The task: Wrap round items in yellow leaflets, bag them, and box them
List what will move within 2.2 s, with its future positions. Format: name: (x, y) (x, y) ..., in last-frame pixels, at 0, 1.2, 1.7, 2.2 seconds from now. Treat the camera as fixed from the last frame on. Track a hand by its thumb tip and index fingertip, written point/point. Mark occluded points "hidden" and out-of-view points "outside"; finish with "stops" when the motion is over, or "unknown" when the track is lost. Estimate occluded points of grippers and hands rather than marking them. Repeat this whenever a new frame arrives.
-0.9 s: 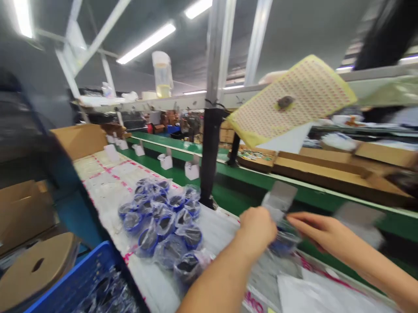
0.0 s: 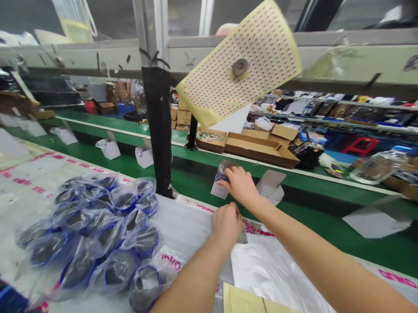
bagged round blue item: (223, 173) (215, 177) stops
bagged round blue item: (148, 286) (136, 297) (261, 172) (246, 182)
right hand: (219, 180)/(223, 177) outside/(131, 292) (253, 179)/(256, 167) (246, 189)/(251, 187)

